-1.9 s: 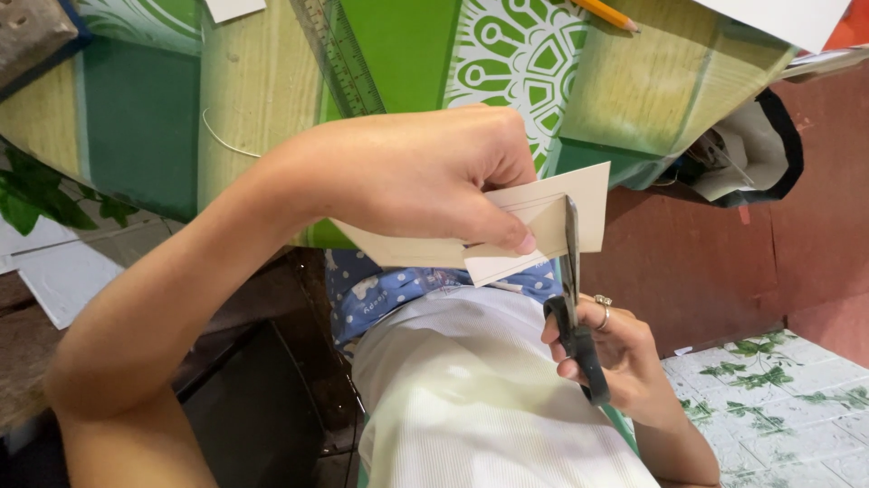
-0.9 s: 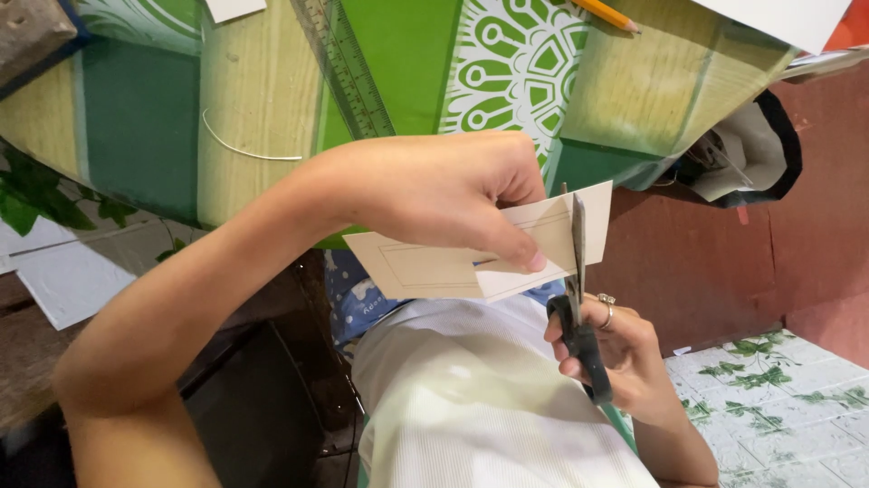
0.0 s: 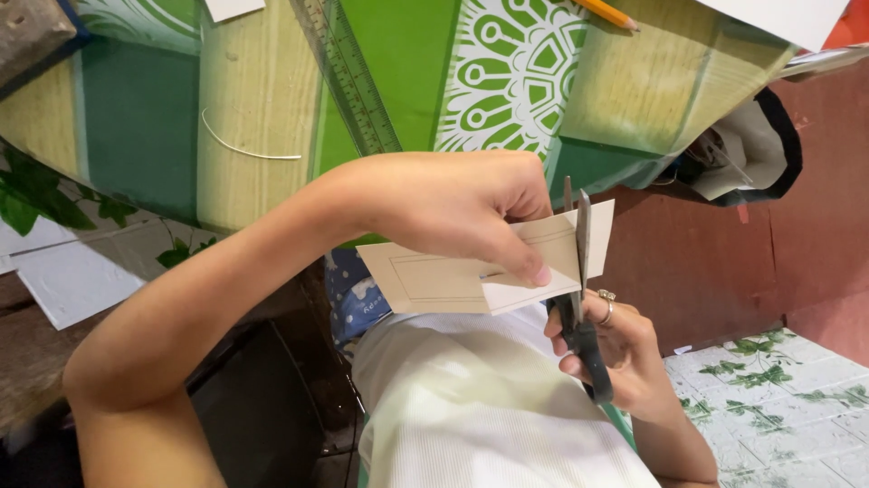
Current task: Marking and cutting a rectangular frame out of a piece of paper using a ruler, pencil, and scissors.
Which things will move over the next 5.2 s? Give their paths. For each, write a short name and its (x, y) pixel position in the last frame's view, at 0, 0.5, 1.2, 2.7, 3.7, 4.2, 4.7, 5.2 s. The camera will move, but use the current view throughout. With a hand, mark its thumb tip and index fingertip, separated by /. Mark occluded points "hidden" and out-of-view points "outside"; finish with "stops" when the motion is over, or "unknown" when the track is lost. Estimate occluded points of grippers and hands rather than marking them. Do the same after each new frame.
black-handled scissors: (578, 306) (579, 303) (655, 309) (551, 303) stops
white rectangular paper card: (489, 268) (489, 268) (549, 272) (460, 110) (468, 125) stops
left hand: (532, 276)/(479, 228) (535, 276)/(480, 216) (472, 233)/(548, 236) (481, 190)/(467, 154) (484, 205)/(432, 124) (484, 202)/(443, 136) (482, 202)/(447, 140) (482, 204)/(448, 142)
right hand: (559, 356)/(553, 339) (555, 352)/(555, 338) (648, 395)/(598, 364) (574, 375)/(514, 359) (553, 365)/(521, 339) stops

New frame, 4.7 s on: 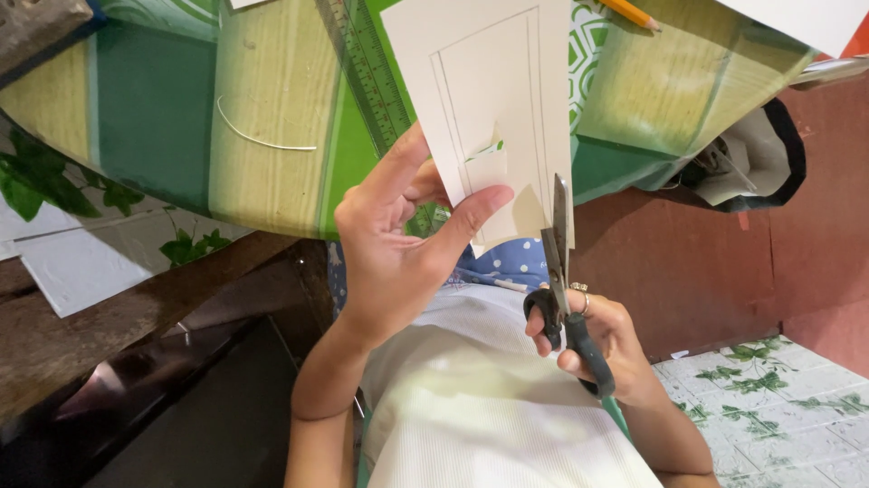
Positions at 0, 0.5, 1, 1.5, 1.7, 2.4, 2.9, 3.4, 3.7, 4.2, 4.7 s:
black-handled scissors: (563, 293) (563, 294) (559, 292) (557, 288) (557, 286) (568, 279) stops
white rectangular paper card: (490, 115) (490, 116) (490, 117) (492, 117) (492, 117) (522, 129) (518, 131) (514, 132) (511, 134) (538, 157) (534, 156)
left hand: (506, 193)/(473, 129) (506, 195)/(474, 131) (503, 195)/(472, 131) (503, 191)/(472, 131) (504, 191)/(473, 131) (520, 211)/(491, 138) (521, 214)/(491, 145) (520, 214)/(487, 144) (522, 215)/(490, 150) (535, 234)/(509, 164) (536, 235)/(506, 168)
right hand: (564, 359)/(535, 334) (564, 358)/(535, 334) (560, 355)/(534, 333) (552, 350)/(536, 333) (550, 348)/(537, 332) (557, 344)/(539, 324) (549, 336)/(544, 325) (543, 330)/(546, 325) (543, 334)/(545, 323) (556, 338)/(545, 320) (549, 331)/(549, 319)

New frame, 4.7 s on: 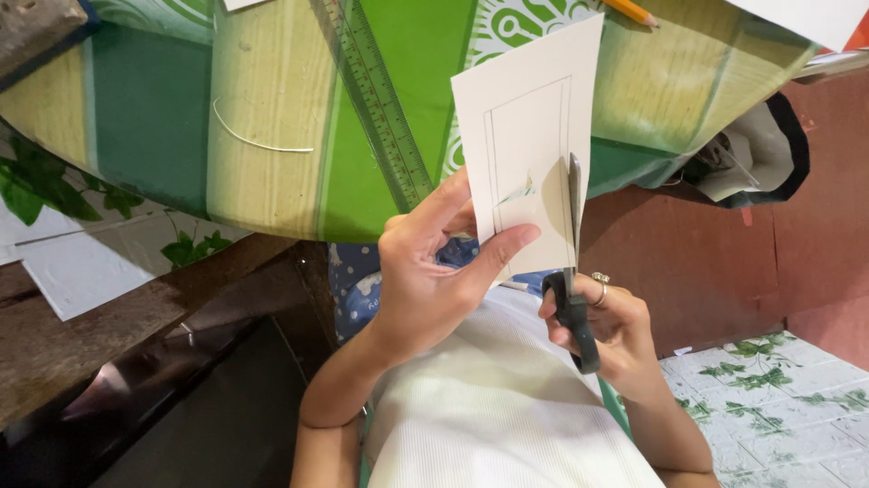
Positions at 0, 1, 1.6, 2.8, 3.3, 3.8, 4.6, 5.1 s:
black-handled scissors: (570, 275) (574, 292) (570, 289) (575, 293) (576, 300) (586, 283) (584, 277) (592, 271)
white rectangular paper card: (530, 155) (526, 194) (518, 193) (533, 218) (523, 212) (544, 232) (544, 228) (552, 244)
left hand: (532, 234)/(502, 167) (530, 213)/(515, 234) (525, 214)/(504, 244) (529, 217)/(529, 222) (518, 215)/(525, 207) (543, 229)/(534, 257) (540, 228)/(533, 254) (552, 240)/(532, 275)
right hand: (548, 330)/(548, 318) (548, 345)/(547, 327) (543, 342)/(548, 328) (554, 349)/(542, 319) (569, 363)/(543, 331) (559, 344)/(554, 322) (550, 328)/(557, 320) (560, 335)/(548, 289)

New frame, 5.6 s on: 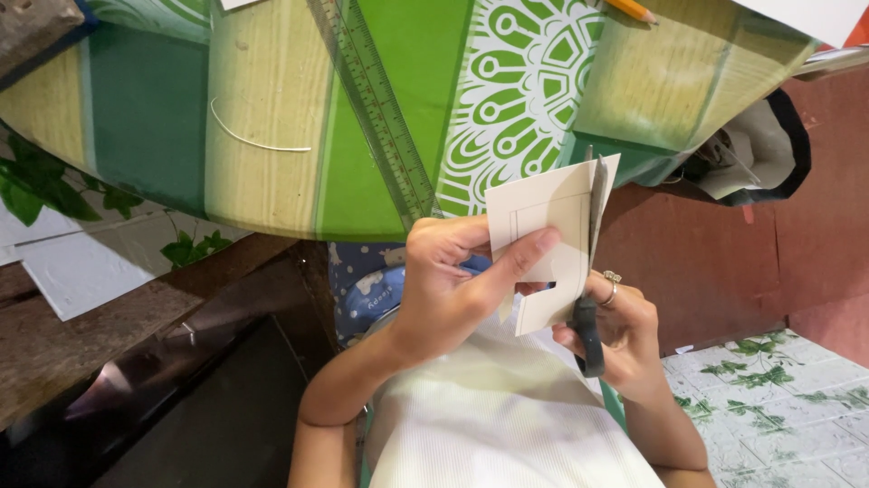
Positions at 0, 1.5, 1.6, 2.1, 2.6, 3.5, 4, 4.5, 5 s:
black-handled scissors: (589, 271) (589, 325) (584, 318) (577, 311) (576, 307) (577, 296) (579, 301) stops
white rectangular paper card: (549, 241) (481, 254) (484, 257) (481, 257) (483, 257) (486, 249) (488, 262) (492, 263) (498, 274)
left hand: (549, 239)/(532, 276) (526, 242)/(421, 222) (527, 242)/(424, 224) (521, 238)/(423, 210) (518, 235)/(430, 207) (519, 231)/(435, 205) (537, 249)/(446, 207) (542, 248)/(452, 204) (548, 262)/(464, 235)
right hand: (555, 329)/(543, 289) (593, 395)/(561, 341) (582, 388)/(557, 349) (568, 373)/(555, 342) (568, 369)/(555, 342) (561, 358)/(561, 340) stops

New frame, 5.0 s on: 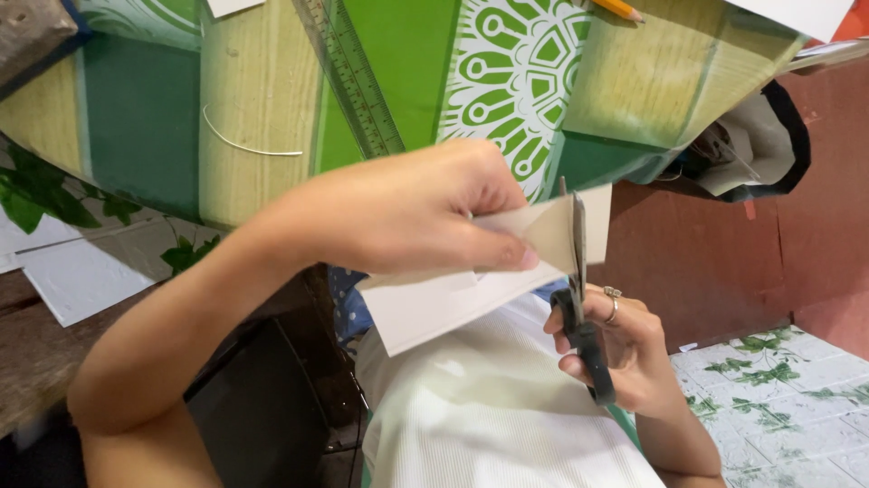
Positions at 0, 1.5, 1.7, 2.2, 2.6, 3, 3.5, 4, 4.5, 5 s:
black-handled scissors: (577, 298) (592, 286) (620, 263) (561, 268) (561, 308) (570, 294) (569, 286) (568, 284) (566, 278) (567, 273)
white rectangular paper card: (486, 274) (563, 226) (574, 179) (505, 121) (460, 51) (489, 68) (510, 85) (503, 89) (513, 102) (519, 103)
left hand: (536, 261)/(451, 235) (557, 239)/(506, 190) (414, 122)/(413, 133) (516, 202)/(510, 197) (461, 137)/(459, 165) (461, 147)/(452, 186) (473, 167)/(460, 201) (467, 178)/(455, 211) (481, 187)/(468, 218) (483, 189)/(474, 216)
right hand: (558, 355)/(553, 335) (563, 340)/(565, 309) (576, 324)/(569, 298) (529, 321)/(531, 299) (572, 383)/(533, 339) (592, 368)/(550, 338) (578, 362)/(542, 333) (574, 360)/(541, 333) (566, 352)/(534, 324) (555, 347)/(541, 323)

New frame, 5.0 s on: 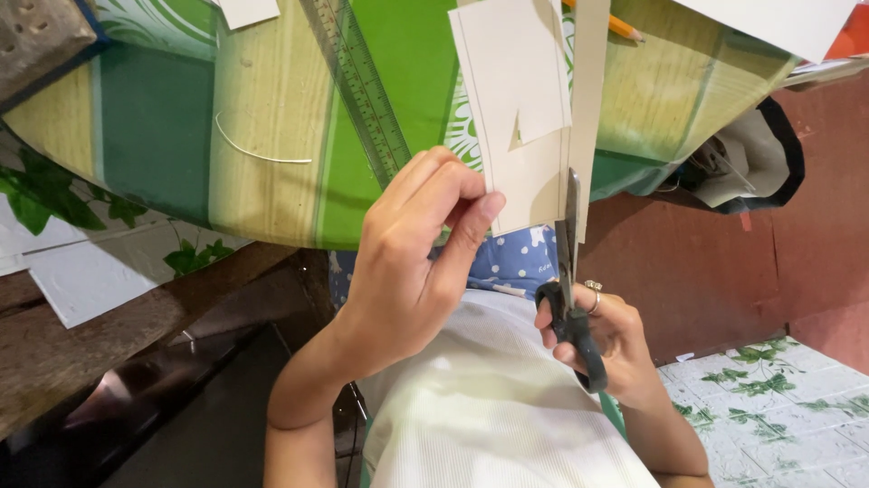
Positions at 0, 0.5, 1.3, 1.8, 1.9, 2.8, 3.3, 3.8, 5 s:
black-handled scissors: (569, 279) (568, 267) (559, 237) (557, 227) (557, 227) (556, 218) (556, 217) (556, 215) (671, 211)
white rectangular paper card: (528, 115) (522, 103) (511, 93) (510, 99) stops
small white paper rectangle: hidden hidden hidden hidden hidden (515, 118) (513, 117) (512, 118) (302, 38)
left hand: (492, 196)/(483, 222) (495, 184)/(486, 210) (495, 161)/(482, 190) (497, 164)/(484, 188) (496, 164)/(483, 188) (504, 164)/(491, 190) (503, 164)/(490, 189) (502, 161)/(491, 189) outside/(231, 13)
right hand: (558, 351)/(543, 329) (547, 330)/(545, 320) (538, 294)/(540, 290) (537, 284)/(538, 282) (538, 283)/(539, 282) (535, 268)/(539, 269) (534, 267)/(541, 272) (535, 265)/(544, 273) (658, 284)/(615, 273)

